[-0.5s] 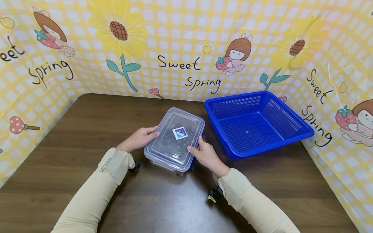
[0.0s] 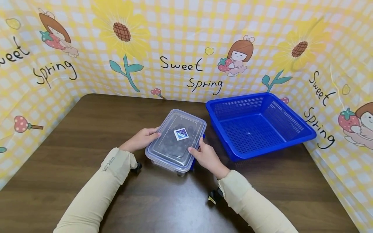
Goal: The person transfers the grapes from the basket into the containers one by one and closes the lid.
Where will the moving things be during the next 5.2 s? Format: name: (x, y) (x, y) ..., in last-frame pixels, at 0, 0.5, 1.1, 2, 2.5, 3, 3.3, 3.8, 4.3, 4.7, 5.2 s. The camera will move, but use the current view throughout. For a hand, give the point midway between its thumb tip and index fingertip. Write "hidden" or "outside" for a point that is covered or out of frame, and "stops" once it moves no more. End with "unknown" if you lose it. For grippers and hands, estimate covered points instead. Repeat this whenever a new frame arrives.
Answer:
right hand: (190, 142) (190, 140) (188, 137) (196, 132) (196, 132) (193, 130) stops

